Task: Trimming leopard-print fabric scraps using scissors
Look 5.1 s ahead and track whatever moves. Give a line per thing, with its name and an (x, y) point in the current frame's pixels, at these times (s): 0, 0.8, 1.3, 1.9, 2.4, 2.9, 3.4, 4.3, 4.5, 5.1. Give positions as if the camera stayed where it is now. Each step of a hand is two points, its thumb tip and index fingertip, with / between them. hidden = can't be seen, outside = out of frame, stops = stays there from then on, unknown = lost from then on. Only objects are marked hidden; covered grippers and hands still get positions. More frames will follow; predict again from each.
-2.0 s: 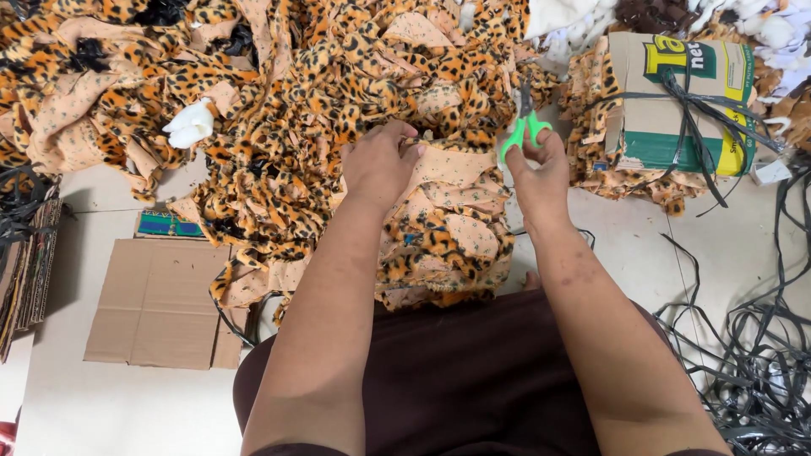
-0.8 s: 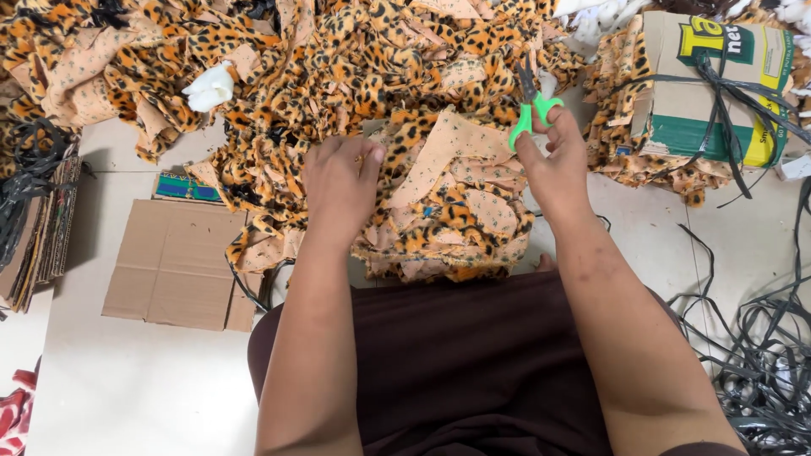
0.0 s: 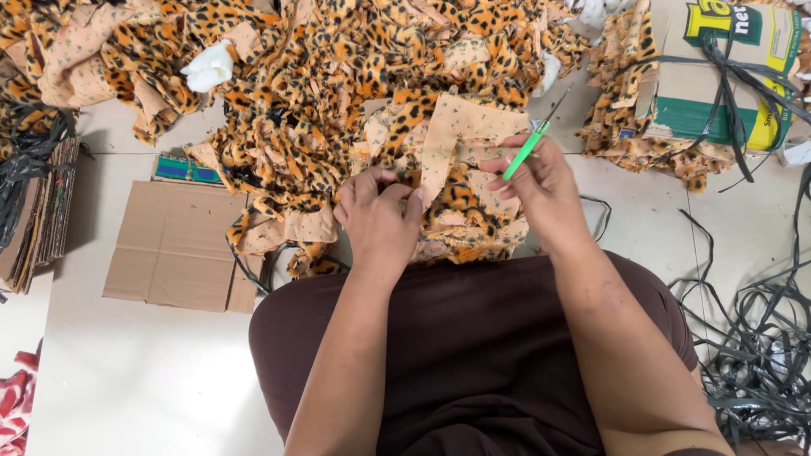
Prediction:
green-handled scissors: (532, 141) (507, 154) (472, 130) (454, 137) (460, 162) (470, 165) (454, 171) (309, 215) (310, 201) (272, 125)
long leopard-print fabric scrap: (286, 228) (286, 228) (286, 228) (286, 228) (286, 228) (286, 228) (286, 228) (258, 233) (279, 225) (191, 145)
left hand: (418, 195)/(412, 201) (408, 202)/(411, 195) (432, 179)/(434, 140) (434, 155)/(422, 124) (371, 182)/(350, 161) (381, 207)/(368, 203) (356, 192)/(352, 194) (306, 230)/(306, 218) (276, 228)/(287, 232) (190, 135)/(200, 109)
right hand: (507, 158)/(506, 145) (479, 171)/(476, 154) (445, 154)/(465, 124) (439, 154)/(455, 133) (441, 184)/(456, 147) (446, 188)/(455, 162) (440, 196)/(441, 191) (286, 234)/(297, 225) (286, 216)/(289, 216) (268, 173)/(261, 179)

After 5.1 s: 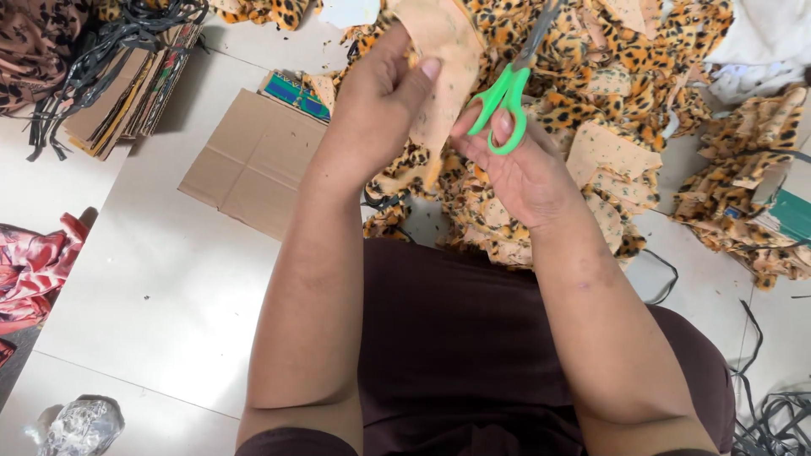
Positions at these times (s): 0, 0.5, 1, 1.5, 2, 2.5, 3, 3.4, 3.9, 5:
green-handled scissors: (517, 79) (629, 108) outside (781, 178) outside (710, 230) (640, 246) (632, 252) (639, 255) (601, 261)
long leopard-print fabric scrap: (444, 70) (551, 69) (751, 154) (677, 157) (727, 152) (649, 178) (612, 186) (611, 224) (618, 191) (587, 179)
left hand: (435, 60)/(452, 37) (531, 20)/outside (719, 203)/(682, 198) (593, 138)/(619, 132) (642, 146)/(671, 181) (622, 147)/(653, 104) (567, 152)/(591, 125) (644, 180)/(644, 167) (638, 98)/(628, 90) (577, 141)/(576, 117)
right hand: (496, 124)/(461, 127) (595, 162)/(544, 150) outside (731, 190)/(710, 185) outside/(783, 150) (671, 237)/(658, 222) (613, 266)/(616, 263) (610, 267)/(607, 262) (621, 271)/(611, 266) (591, 270)/(603, 269)

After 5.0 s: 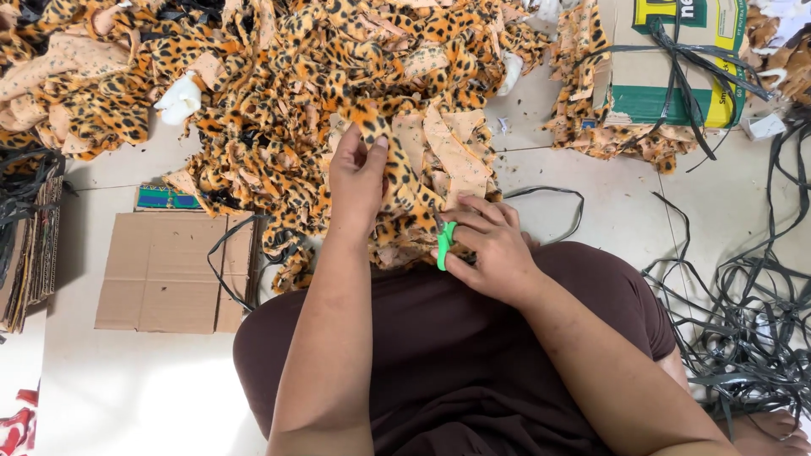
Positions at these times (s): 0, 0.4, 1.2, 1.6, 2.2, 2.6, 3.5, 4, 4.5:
green-handled scissors: (446, 238) (478, 220) (473, 209) (498, 185) (461, 111) (490, 98) (405, 148) (423, 106) (469, 130)
left hand: (378, 143)/(371, 121) (373, 147)/(373, 131) (375, 129)/(393, 111) (379, 134)/(356, 98) (424, 206)/(415, 196) (417, 215)/(415, 208) (393, 154)/(381, 123) (418, 170)/(399, 133) (328, 181)/(331, 153)
right hand: (442, 250)/(450, 245) (458, 239)/(457, 231) (450, 233)/(446, 217) (475, 208)/(468, 196) (444, 134)/(443, 144) (471, 117)/(471, 126) (404, 167)/(399, 149) (409, 125)/(408, 117) (458, 142)/(458, 125)

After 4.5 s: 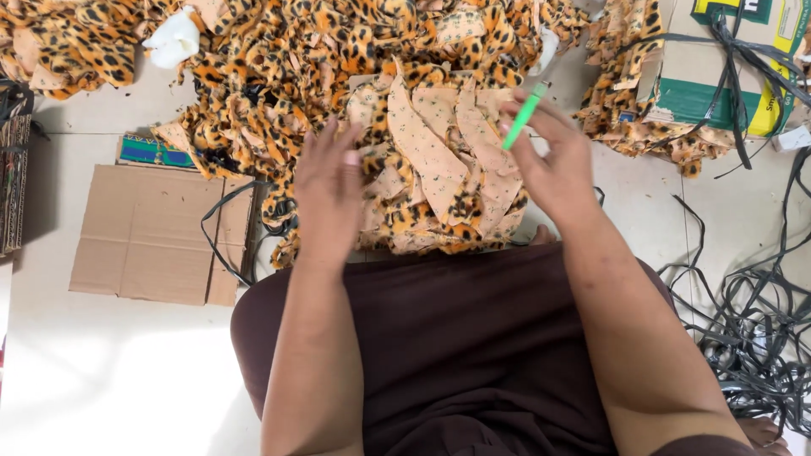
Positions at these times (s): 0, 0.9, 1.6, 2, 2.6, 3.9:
green-handled scissors: (525, 114) (534, 205) (534, 205) (534, 205) hidden hidden
flat brown cardboard sheet: (148, 234) (148, 234) (148, 234) (148, 234) (135, 240) (140, 207)
left hand: (354, 155)/(359, 123) (371, 159)/(329, 119) (431, 181)/(400, 139) (234, 245)/(222, 220) (168, 301)/(159, 307) (121, 285)/(133, 277)
right hand: (502, 126)/(504, 106) (544, 145)/(542, 137) (431, 181)/(424, 139) (350, 212)/(329, 180) (192, 305)/(156, 270) (197, 206)/(208, 179)

